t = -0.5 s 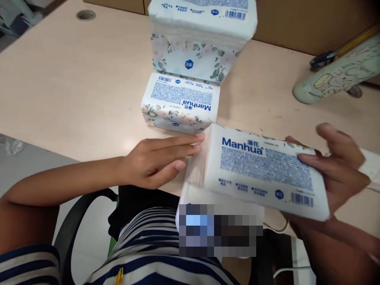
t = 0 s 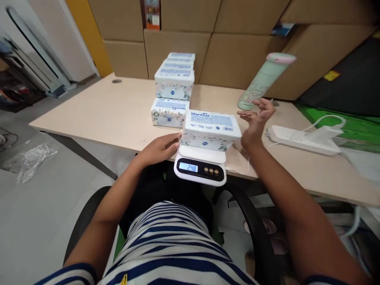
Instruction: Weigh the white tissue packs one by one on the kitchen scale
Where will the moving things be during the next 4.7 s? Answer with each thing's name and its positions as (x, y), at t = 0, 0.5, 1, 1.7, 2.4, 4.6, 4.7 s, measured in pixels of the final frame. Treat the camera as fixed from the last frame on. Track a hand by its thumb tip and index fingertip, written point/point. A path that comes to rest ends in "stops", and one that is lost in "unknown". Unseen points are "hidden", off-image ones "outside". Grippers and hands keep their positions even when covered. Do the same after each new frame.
left hand: (181, 147)/(186, 137) (172, 147)/(179, 143) (171, 147)/(177, 141) (171, 147)/(176, 139) (171, 148)/(175, 139) (175, 148)/(176, 135) (175, 148)/(176, 134)
right hand: (252, 113)/(248, 98) (212, 128)/(218, 114) (211, 135)/(205, 123) stops

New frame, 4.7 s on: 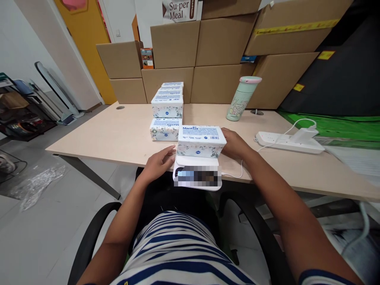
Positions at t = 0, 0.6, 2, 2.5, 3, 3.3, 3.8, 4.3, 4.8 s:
white tissue pack: (201, 141) (194, 139) (190, 105) (196, 109) (192, 106) (188, 102) stops
left hand: (174, 158)/(174, 146) (174, 159)/(175, 147) (167, 136)/(173, 133) (168, 136)/(174, 133) (167, 134)/(172, 127) (162, 134)/(165, 115) (162, 133)/(165, 113) (160, 130)/(165, 115) (160, 131)/(163, 120)

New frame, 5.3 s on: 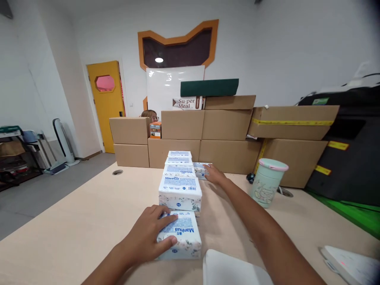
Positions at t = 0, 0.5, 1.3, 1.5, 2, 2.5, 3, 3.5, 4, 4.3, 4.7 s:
white tissue pack: (202, 170) (215, 177) stops
white tissue pack: (177, 234) (172, 235) outside outside outside outside outside outside outside stops
left hand: (175, 239)/(178, 219) (166, 260)/(169, 221) outside/(251, 275) outside/(246, 253) outside/(255, 272) (275, 277)/(238, 239) (278, 279)/(243, 243) (282, 283)/(245, 244) (188, 218)/(185, 218) (146, 237)/(142, 229) (141, 254)/(131, 236)
right hand: (207, 176)/(204, 167) (278, 229)/(268, 209) (275, 234)/(260, 212) (278, 236)/(263, 213) (278, 236)/(262, 213) (277, 236)/(262, 213) (277, 237)/(261, 212) (277, 237)/(262, 212) (280, 238)/(265, 213) (285, 244)/(272, 218) (284, 241)/(277, 215)

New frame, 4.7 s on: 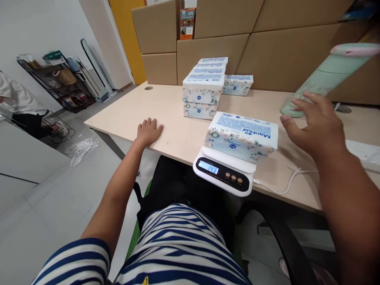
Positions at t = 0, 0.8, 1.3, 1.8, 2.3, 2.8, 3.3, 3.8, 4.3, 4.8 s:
white tissue pack: (242, 136) (242, 136) (242, 136) (242, 136) (242, 136) (242, 136) (242, 136) (242, 136) (242, 136) (227, 132)
left hand: (163, 126)/(157, 122) (161, 130)/(157, 125) (161, 130)/(158, 124) (161, 129)/(157, 125) (160, 129)/(156, 125) (160, 130)/(156, 126) (160, 131)/(154, 126) (161, 131)/(154, 125) (161, 132)/(155, 124) (167, 93)/(164, 92)
right hand: (280, 119)/(290, 101) (295, 118)/(304, 102) (294, 122)/(336, 82) (306, 115)/(369, 68) (302, 115)/(359, 69) (292, 121)/(332, 83) (295, 115)/(304, 94) (289, 113)/(298, 96) (304, 106)/(311, 93) (228, 156)/(212, 112)

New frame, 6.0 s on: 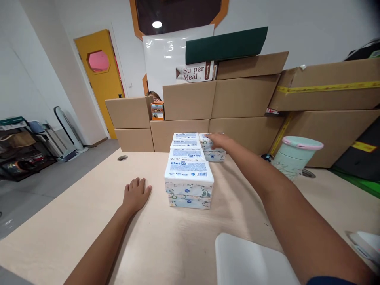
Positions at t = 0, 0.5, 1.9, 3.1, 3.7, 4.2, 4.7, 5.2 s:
white tissue pack: (211, 142) (212, 143) (221, 143) stops
left hand: (148, 186)/(144, 180) (148, 186)/(145, 181) (190, 200)/(171, 167) unknown
right hand: (212, 150)/(203, 136) (212, 149)/(204, 136) (207, 200)/(198, 168) outside outside outside outside outside

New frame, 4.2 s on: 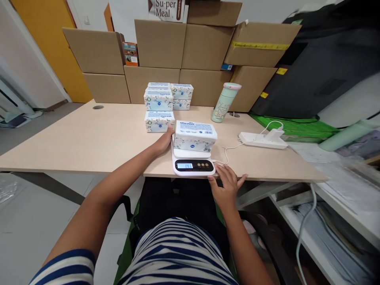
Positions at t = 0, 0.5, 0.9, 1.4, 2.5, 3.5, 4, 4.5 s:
white tissue pack: (195, 136) (195, 136) (195, 136) (195, 136) (195, 136) (195, 136) (203, 133) (193, 112)
right hand: (209, 174)/(211, 167) (223, 173)/(212, 166) (212, 160)/(211, 145) (213, 152)/(228, 140) (225, 168)/(247, 158) (218, 182)/(226, 170) (204, 145)/(210, 135) (199, 125)/(200, 115)

